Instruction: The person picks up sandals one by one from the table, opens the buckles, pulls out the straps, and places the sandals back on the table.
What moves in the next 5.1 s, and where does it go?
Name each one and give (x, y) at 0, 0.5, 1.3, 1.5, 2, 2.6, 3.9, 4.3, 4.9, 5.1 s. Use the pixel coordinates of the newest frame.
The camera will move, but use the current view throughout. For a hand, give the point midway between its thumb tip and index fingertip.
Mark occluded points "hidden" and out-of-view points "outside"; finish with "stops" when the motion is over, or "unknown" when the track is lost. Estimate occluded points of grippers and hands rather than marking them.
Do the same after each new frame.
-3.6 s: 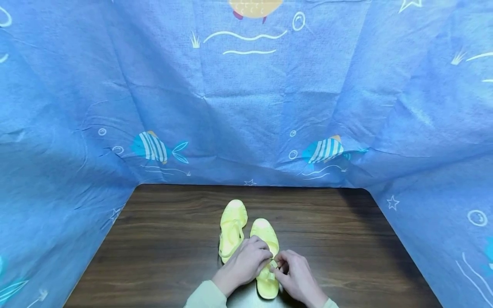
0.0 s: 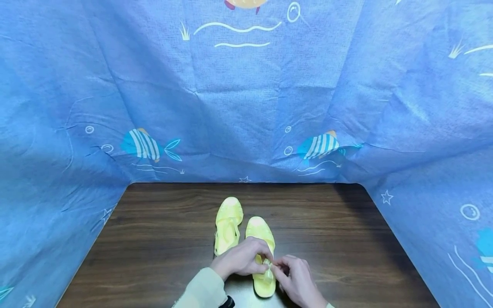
left hand: (270, 267) (270, 268) (270, 265) (270, 264) (267, 260) (267, 258) (270, 262) (266, 258) (271, 264) (269, 260)

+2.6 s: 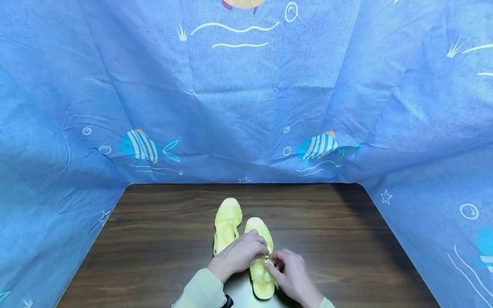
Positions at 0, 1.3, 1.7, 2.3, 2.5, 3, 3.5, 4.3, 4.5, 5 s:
left hand: (266, 259) (269, 263) (265, 259) (271, 265) (269, 261) (262, 252) (265, 265) (262, 265) (254, 279) (255, 284)
right hand: (268, 267) (269, 267) (269, 267) (270, 267) (270, 267) (271, 267) (271, 266) (274, 268) (275, 270) (270, 282)

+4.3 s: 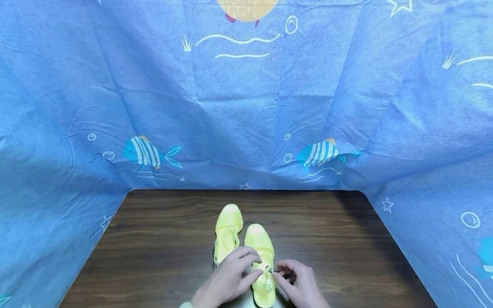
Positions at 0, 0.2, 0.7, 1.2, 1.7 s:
pale yellow buckle sandal: (262, 263) (261, 264) (261, 264) (262, 262) (262, 246)
left hand: (262, 271) (255, 285) (256, 290) (265, 285) (258, 267)
right hand: (275, 274) (275, 276) (270, 289) (267, 286) (265, 267)

